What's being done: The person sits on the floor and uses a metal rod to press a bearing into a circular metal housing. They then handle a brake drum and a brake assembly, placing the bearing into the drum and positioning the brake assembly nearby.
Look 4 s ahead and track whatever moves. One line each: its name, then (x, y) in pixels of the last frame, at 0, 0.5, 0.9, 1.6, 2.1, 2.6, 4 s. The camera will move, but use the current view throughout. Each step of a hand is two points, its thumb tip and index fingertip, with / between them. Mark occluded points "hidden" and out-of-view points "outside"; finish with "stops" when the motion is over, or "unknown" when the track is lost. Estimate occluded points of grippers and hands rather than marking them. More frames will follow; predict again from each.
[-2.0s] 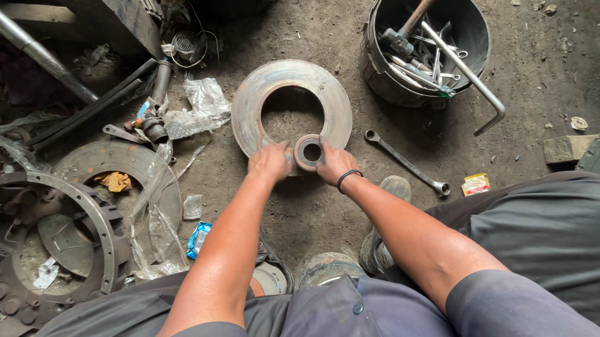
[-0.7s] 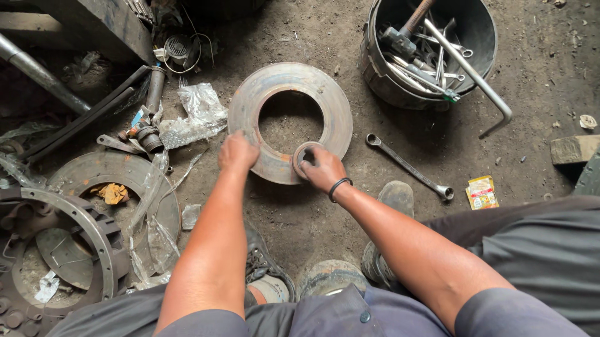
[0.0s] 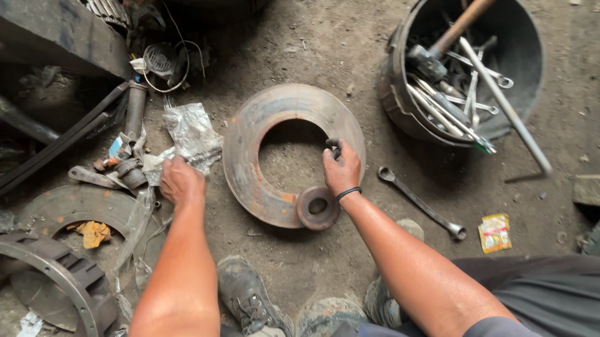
small round metal bearing: (318, 207) (318, 207) (318, 207) (318, 207) (316, 198) (329, 192) (324, 196)
left hand: (181, 161)/(184, 166) (247, 123)/(234, 113) (259, 130)/(247, 116) (272, 176)/(253, 151) (302, 184)/(286, 166) (306, 191)/(304, 182) (303, 180)/(301, 172)
right hand: (327, 150)/(330, 143) (327, 141)/(332, 131) (324, 148)/(336, 128) (347, 182)/(343, 165) (341, 184)/(337, 179) (344, 182)/(345, 164) (329, 211)/(320, 180)

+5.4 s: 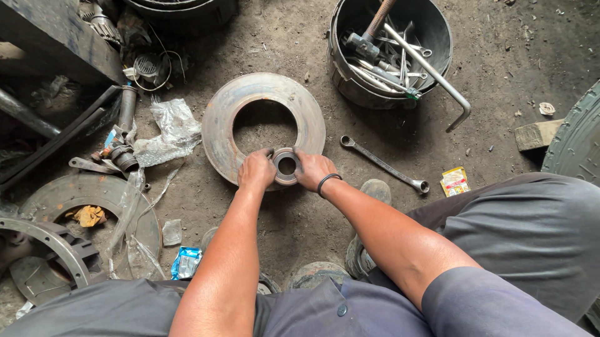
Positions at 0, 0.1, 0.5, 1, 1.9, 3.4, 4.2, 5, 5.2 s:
right hand: (298, 168)/(295, 147) (298, 171)/(293, 149) (298, 176)/(288, 149) (282, 209)/(280, 213) (302, 174)/(299, 149) (300, 170)/(296, 154) (267, 203)/(272, 203) (298, 176)/(290, 153) (299, 179)/(288, 150)

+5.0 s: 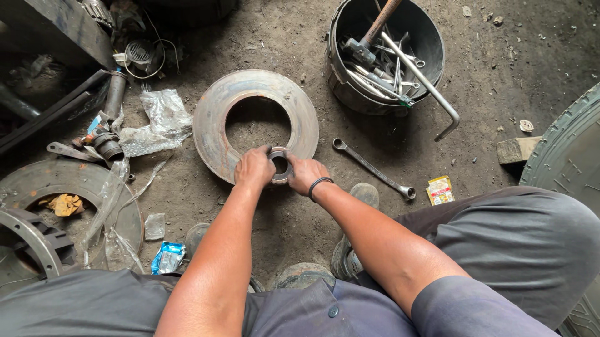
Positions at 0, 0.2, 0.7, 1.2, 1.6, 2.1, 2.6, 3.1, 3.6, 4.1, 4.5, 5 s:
right hand: (293, 175)/(285, 151) (293, 178)/(284, 148) (276, 174)/(275, 166) (293, 169)/(291, 157) (290, 175)/(293, 151) (281, 179)/(282, 170) (296, 180)/(292, 151) (269, 182)/(271, 178) (298, 169)/(302, 166) (295, 167)/(295, 159) (284, 173)/(283, 152) (289, 190)/(295, 190)

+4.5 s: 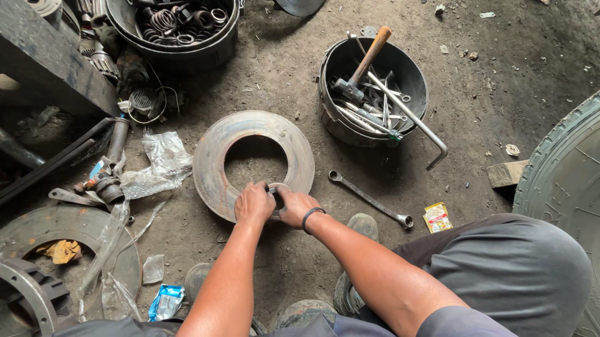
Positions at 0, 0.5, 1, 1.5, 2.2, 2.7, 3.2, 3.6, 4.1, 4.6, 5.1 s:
left hand: (269, 194)/(266, 190) (264, 194)/(264, 187) (267, 191)/(267, 178) (264, 196)/(260, 194) (256, 184)/(256, 181) (266, 190)/(264, 186) (266, 190)/(263, 184) (266, 193)/(265, 185) (265, 197)/(266, 191) stops
right hand: (280, 209)/(279, 189) (286, 226)/(293, 225) (295, 189)/(304, 182) (286, 197)/(291, 173) (282, 209)/(280, 196) (288, 199)/(292, 196) (290, 207)/(283, 184) (279, 206)/(282, 202) (293, 199)/(293, 185) (291, 205)/(286, 184) (287, 209)/(287, 204)

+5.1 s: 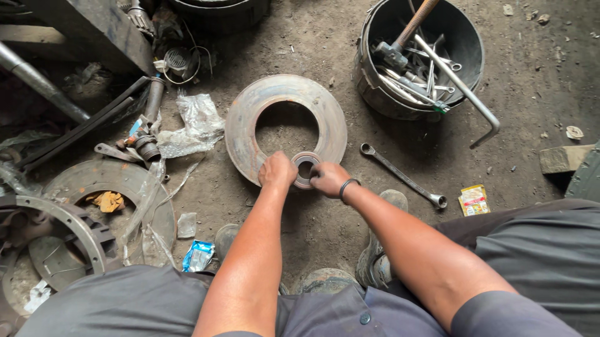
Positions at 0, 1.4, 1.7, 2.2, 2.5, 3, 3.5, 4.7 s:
small round metal bearing: (306, 169) (304, 167) (304, 167) (305, 168) (304, 168) (306, 166) (307, 164) (305, 157)
left hand: (288, 163)/(284, 159) (290, 162)/(280, 161) (291, 162)/(280, 162) (289, 162)/(280, 162) (286, 164)/(280, 162) (286, 164)/(281, 161) (288, 163)/(285, 159) (295, 158)/(296, 156)
right hand: (310, 181)/(310, 176) (320, 172)/(315, 152) (320, 178)/(313, 151) (299, 187)/(304, 186) (315, 172)/(316, 149) (317, 177)/(317, 152) (311, 181)/(314, 175) (318, 169)/(315, 153)

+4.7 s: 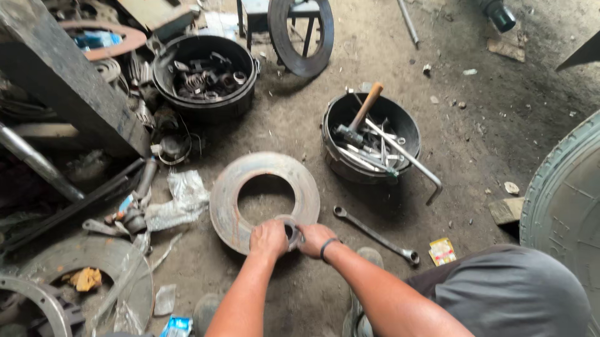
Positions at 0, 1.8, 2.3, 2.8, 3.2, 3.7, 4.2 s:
small round metal bearing: (287, 232) (285, 245) (289, 247) stops
long clear plastic strip: (122, 271) (122, 271) (122, 271) (122, 271) (122, 271) (122, 271) (134, 280)
right hand: (300, 242)/(296, 228) (290, 228)/(289, 221) (287, 225)/(285, 219) (282, 224)/(280, 219) (290, 225)/(288, 217) (283, 223)/(282, 215) (281, 229)/(280, 223)

